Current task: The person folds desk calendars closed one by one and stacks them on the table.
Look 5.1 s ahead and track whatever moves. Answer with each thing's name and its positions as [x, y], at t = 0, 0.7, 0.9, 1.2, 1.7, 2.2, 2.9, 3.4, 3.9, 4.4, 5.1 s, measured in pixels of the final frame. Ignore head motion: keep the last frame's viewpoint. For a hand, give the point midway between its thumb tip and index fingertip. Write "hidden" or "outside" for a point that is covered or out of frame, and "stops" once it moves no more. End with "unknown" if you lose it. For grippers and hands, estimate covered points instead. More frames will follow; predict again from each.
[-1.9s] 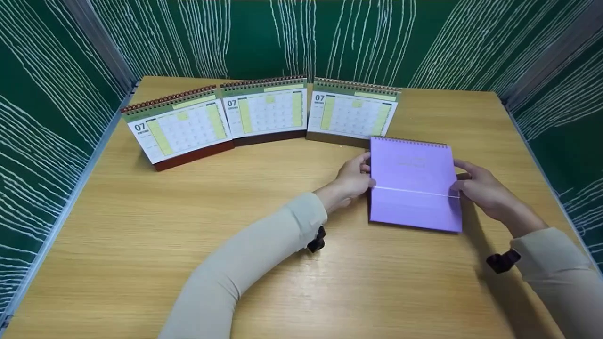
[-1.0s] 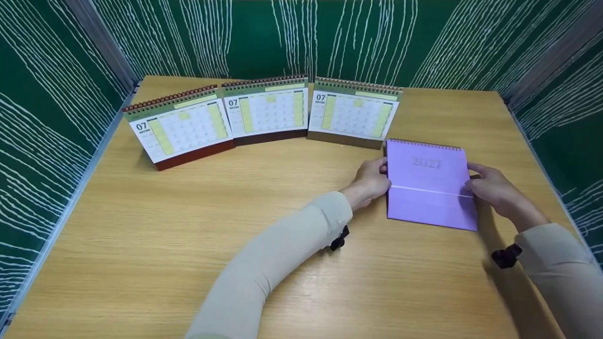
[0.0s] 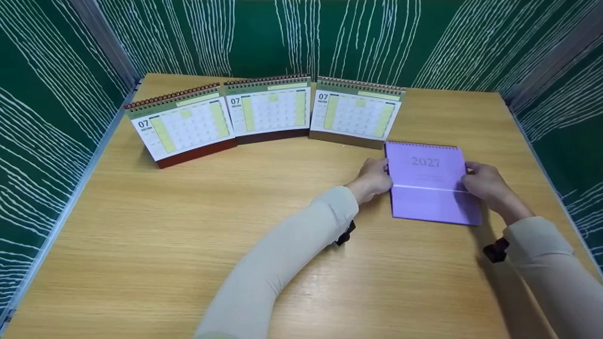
purple desk calendar: [431, 183] [429, 182] [429, 182] [427, 169] stops
left hand: [399, 170] [400, 170] [400, 171] [406, 173] [383, 159] [348, 124] [326, 114] [325, 112] [327, 113] [326, 108] [331, 111]
right hand: [481, 170] [480, 168] [479, 168] [474, 161] [465, 141] [446, 119] [424, 108] [421, 101] [416, 99] [407, 99] [410, 99]

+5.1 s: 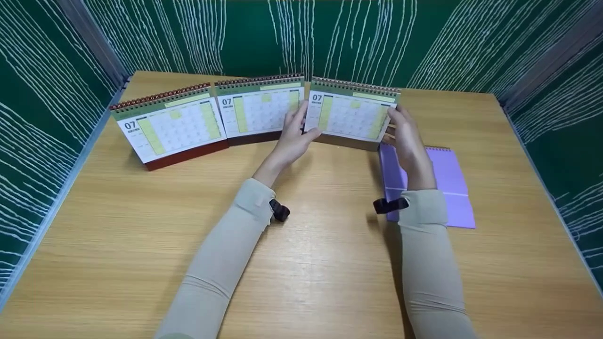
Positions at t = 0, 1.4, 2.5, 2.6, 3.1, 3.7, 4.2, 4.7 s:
left hand: [325, 112] [325, 113] [323, 112] [324, 111] [323, 109] [320, 106] [315, 105] [313, 103]
right hand: [405, 101] [408, 95] [417, 83] [418, 84] [418, 85] [421, 89] [420, 93] [413, 100]

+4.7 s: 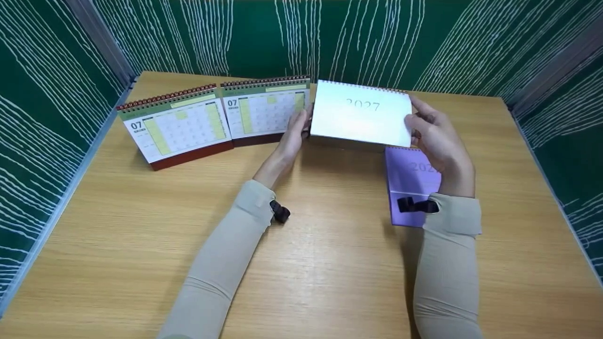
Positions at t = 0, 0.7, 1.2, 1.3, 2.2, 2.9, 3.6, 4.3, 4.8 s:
white desk calendar with tan base: [359, 117] [359, 119] [358, 118] [358, 118] [357, 118] [356, 119] [357, 121] [358, 125] [358, 131]
right hand: [420, 104] [417, 109] [412, 113] [410, 112] [410, 108] [414, 104] [416, 102] [422, 106] [423, 112]

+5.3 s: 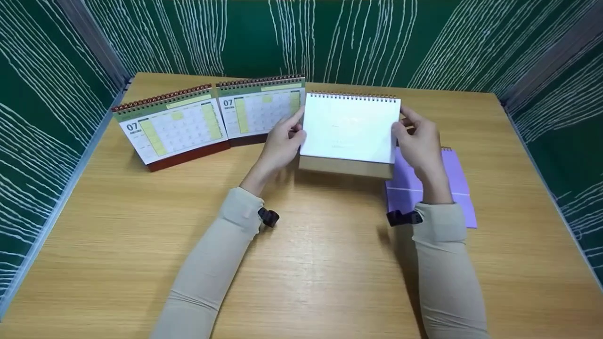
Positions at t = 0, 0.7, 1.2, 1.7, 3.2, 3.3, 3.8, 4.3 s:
white desk calendar with tan base: [350, 136] [344, 150] [342, 156] [341, 161] [336, 175] [335, 176] [331, 179] [330, 181]
left hand: [317, 117] [314, 128] [314, 133] [315, 137] [317, 153] [316, 153] [310, 156] [309, 161]
right hand: [412, 112] [400, 124] [394, 133] [391, 138] [382, 162] [385, 163] [377, 159] [376, 167]

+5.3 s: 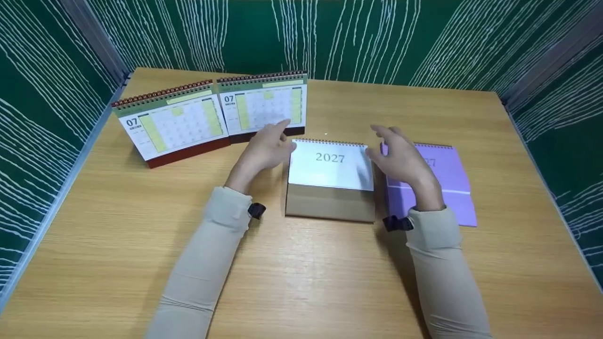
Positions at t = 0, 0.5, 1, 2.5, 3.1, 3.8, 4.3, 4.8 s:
left hand: [305, 129] [309, 126] [314, 141] [325, 161] unknown
right hand: [381, 137] [384, 136] [371, 147] [352, 163] stops

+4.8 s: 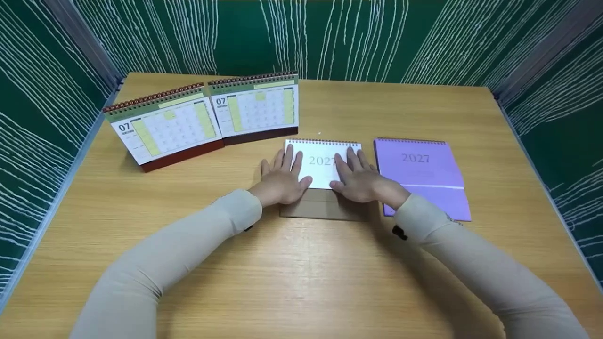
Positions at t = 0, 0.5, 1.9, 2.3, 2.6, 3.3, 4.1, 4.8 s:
white desk calendar with tan base: [323, 179] [323, 179] [324, 179] [324, 179] [323, 179] [323, 176] [330, 161] [350, 153]
left hand: [319, 161] [316, 162] [297, 154] [296, 156] [296, 158] [298, 159] [304, 142] [321, 137]
right hand: [346, 165] [352, 166] [378, 161] [377, 161] [375, 162] [369, 161] [383, 146] [402, 138]

